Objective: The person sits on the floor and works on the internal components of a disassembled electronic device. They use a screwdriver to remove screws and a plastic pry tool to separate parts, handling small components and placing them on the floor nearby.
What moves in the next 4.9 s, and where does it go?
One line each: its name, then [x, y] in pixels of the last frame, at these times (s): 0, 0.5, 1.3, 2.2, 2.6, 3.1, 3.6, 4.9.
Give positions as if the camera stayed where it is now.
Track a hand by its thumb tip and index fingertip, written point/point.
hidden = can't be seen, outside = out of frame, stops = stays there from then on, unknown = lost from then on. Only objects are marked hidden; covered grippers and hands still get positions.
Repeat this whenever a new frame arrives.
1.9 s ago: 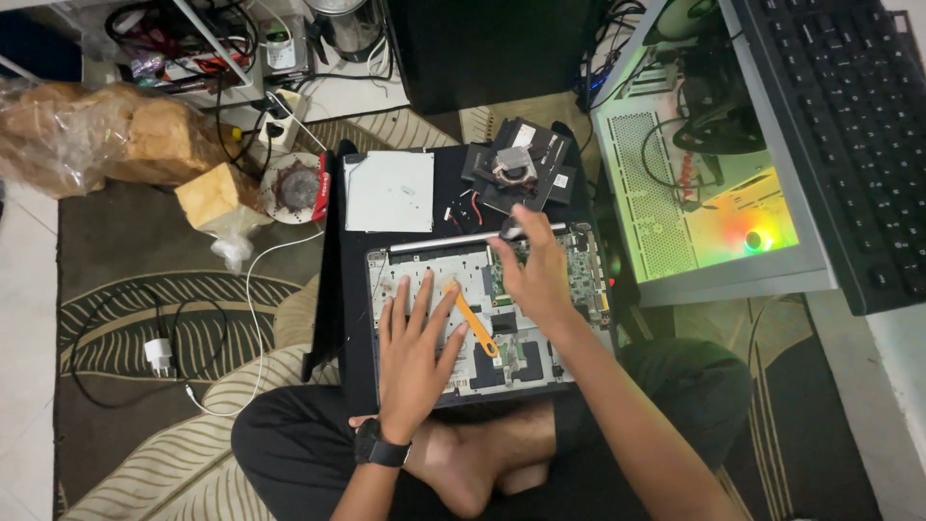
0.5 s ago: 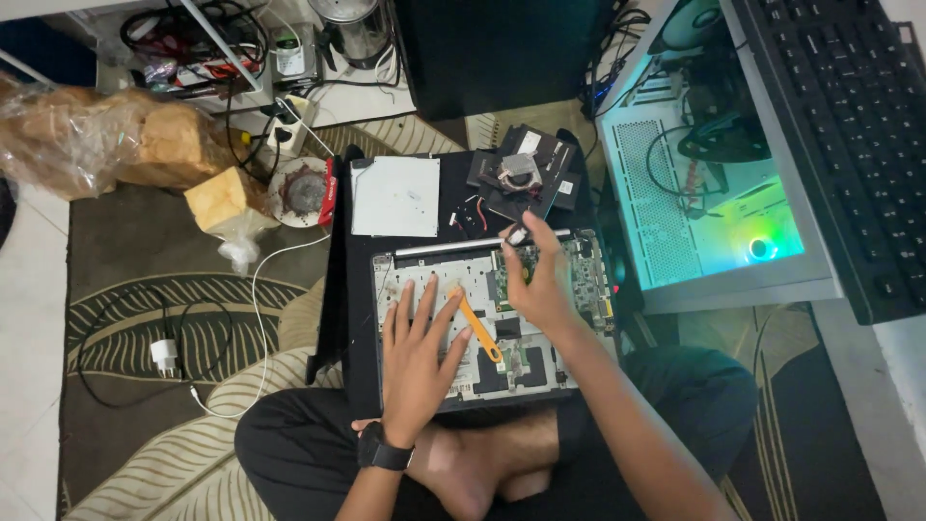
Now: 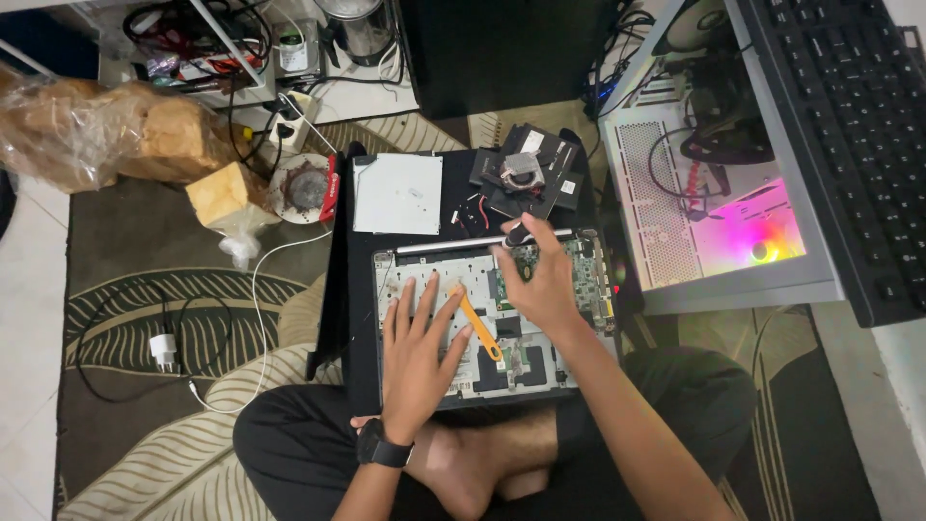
black and silver screwdriver: [518, 237] [519, 233] [514, 236] [520, 234] [522, 234] [558, 216] [552, 217] [544, 221]
left hand: [469, 331]/[463, 289] [470, 330]/[463, 288] [469, 331]/[462, 289] [470, 329]/[453, 281] [469, 331]/[454, 280] [445, 319]/[436, 279] [510, 251]/[508, 247] [443, 305]/[441, 297]
right hand: [501, 250]/[529, 215] [500, 246]/[528, 209] [502, 244]/[519, 220] [496, 244]/[530, 204] [495, 244]/[524, 209] [543, 223]/[603, 187] [538, 219]/[598, 181] [527, 223]/[571, 184]

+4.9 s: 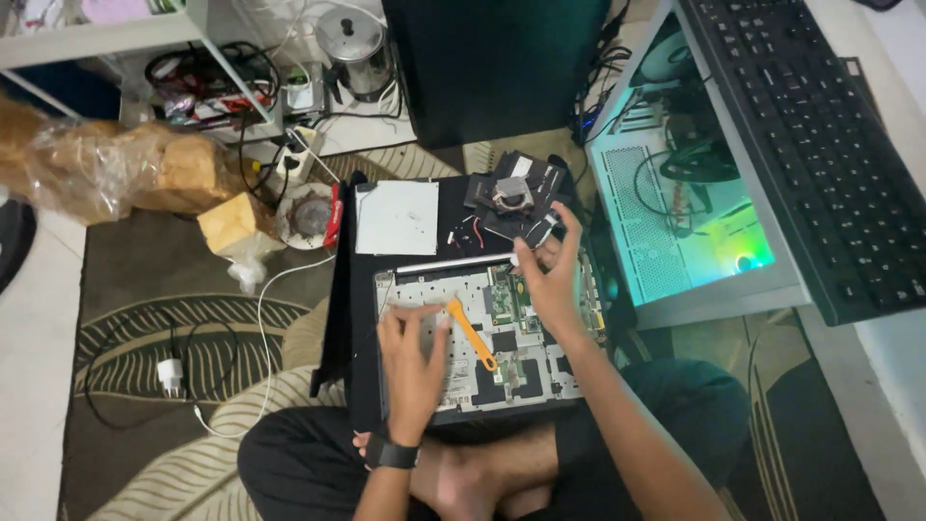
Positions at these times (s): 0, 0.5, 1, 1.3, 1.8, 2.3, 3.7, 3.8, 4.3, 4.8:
black and silver screwdriver: [534, 237] [496, 317] [495, 339] [490, 351] stops
orange plastic pry tool: [472, 334] [472, 334] [472, 334] [472, 334] [472, 334] [472, 334] [510, 308] [541, 260] [506, 283] [505, 279]
left hand: [443, 321]/[441, 313] [455, 325]/[442, 308] [459, 328]/[446, 310] [459, 328]/[441, 304] [462, 332]/[444, 305] [454, 332]/[453, 313] [513, 353]/[498, 317] [513, 351]/[491, 326] [508, 347]/[497, 322] [505, 347]/[500, 323]
right hand: [520, 241]/[559, 205] [493, 335]/[497, 299] [488, 348]/[487, 321] [563, 332]/[568, 313] [544, 359]/[554, 335] [484, 367]/[486, 344] [519, 299]/[524, 305] [526, 268]/[534, 278] [499, 291]/[497, 287] [555, 267]/[551, 278]

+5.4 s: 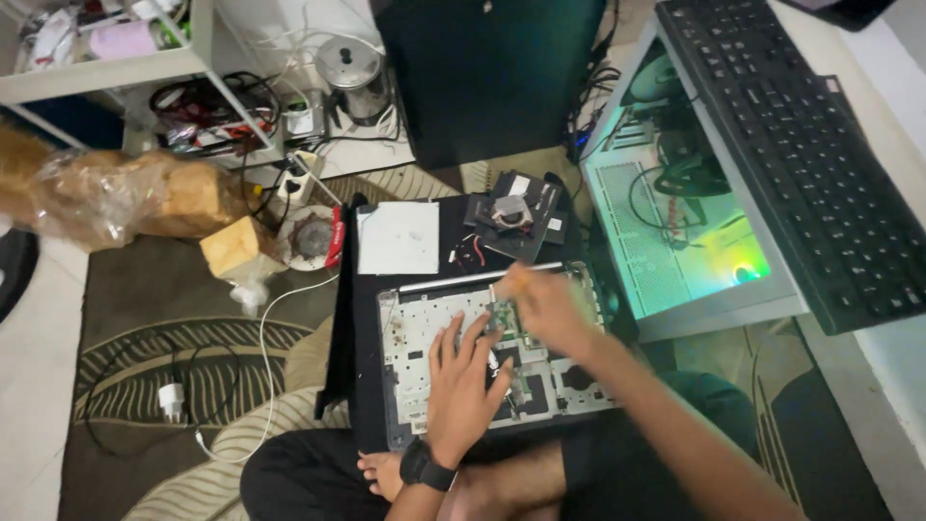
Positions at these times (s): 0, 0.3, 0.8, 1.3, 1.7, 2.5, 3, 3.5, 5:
orange plastic pry tool: [506, 288] [534, 352] [571, 307] [607, 263] [608, 309] [533, 329] [512, 293] [531, 270] [618, 353]
right hand: [512, 281]/[505, 295] [541, 346]/[523, 342] [581, 301]/[562, 300] [630, 253]/[619, 264] [629, 299]/[617, 312] [558, 329]/[537, 329] [517, 298]/[508, 311] [520, 274]/[521, 280] [632, 345]/[632, 356]

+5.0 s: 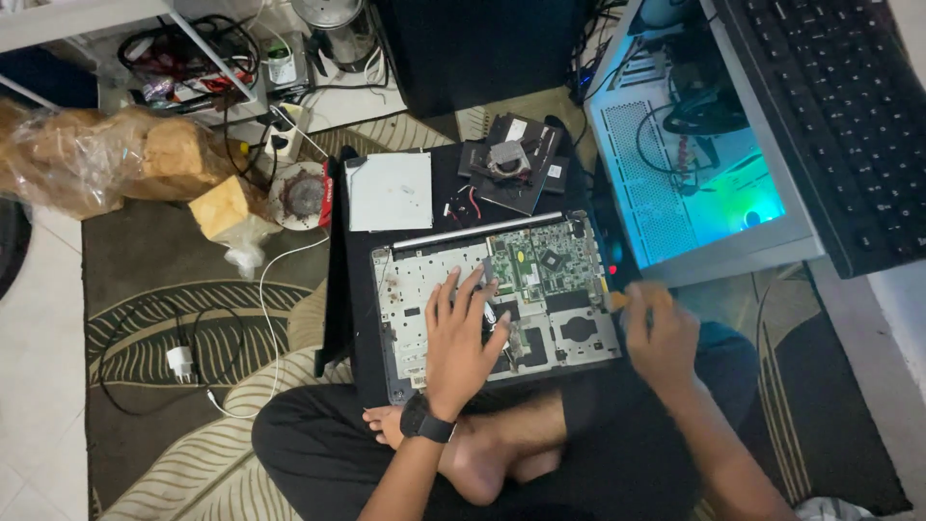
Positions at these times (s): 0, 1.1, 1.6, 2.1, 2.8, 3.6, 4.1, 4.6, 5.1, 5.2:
black and silver screwdriver: [492, 318] [492, 318] [492, 318] [492, 318] [492, 318] [492, 318] [492, 318] [474, 322] [460, 327] [467, 328]
orange plastic pry tool: [619, 300] [615, 329] [621, 319] [634, 302] [707, 198] [673, 225] [643, 240] [558, 298] [531, 313] [531, 313]
green laptop motherboard: [544, 262] [544, 262] [548, 273] [552, 268] [596, 139] [605, 169] hidden hidden hidden hidden
left hand: [509, 313]/[497, 286] [512, 335]/[494, 294] [514, 338]/[497, 295] [515, 336]/[492, 285] [518, 329]/[503, 285] [515, 330]/[503, 288] [517, 332]/[491, 291] [487, 325]/[472, 294] [456, 315]/[443, 286] [461, 316]/[448, 286]
right hand: [634, 291]/[634, 303] [601, 336]/[605, 335] [593, 337]/[619, 291] [605, 292]/[615, 277] [639, 197]/[674, 204] [629, 209]/[686, 217] [608, 232]/[625, 259] [552, 311]/[551, 282] [473, 370]/[466, 310] [474, 374]/[468, 309]

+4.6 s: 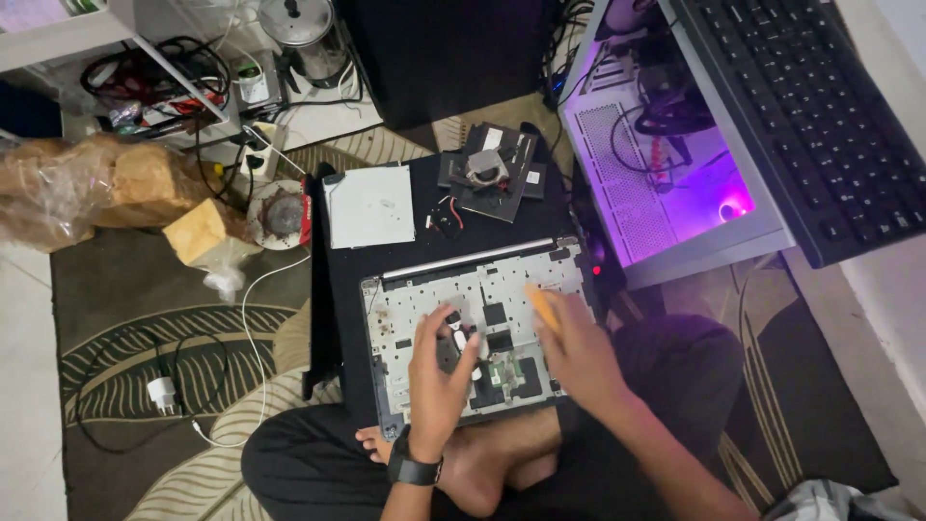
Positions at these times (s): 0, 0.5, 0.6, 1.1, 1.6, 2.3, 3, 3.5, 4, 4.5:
black and silver screwdriver: [462, 343] [450, 350] [457, 352] [539, 307] [619, 238] [605, 226] [588, 236] [582, 226] [589, 226] [592, 225]
orange plastic pry tool: [544, 308] [518, 326] stops
left hand: [476, 341]/[459, 309] [444, 332]/[429, 304] [449, 334]/[434, 304] [495, 344]/[483, 307] [514, 346]/[498, 298] [515, 347]/[499, 303] stops
right hand: [539, 320]/[536, 292] [464, 388]/[454, 327] [466, 392]/[455, 326] [520, 344]/[557, 254] [585, 260]/[663, 218] [579, 240]/[644, 209] [569, 245]/[604, 229] [565, 241]/[592, 210] [571, 235]/[606, 213] [571, 231]/[615, 204]

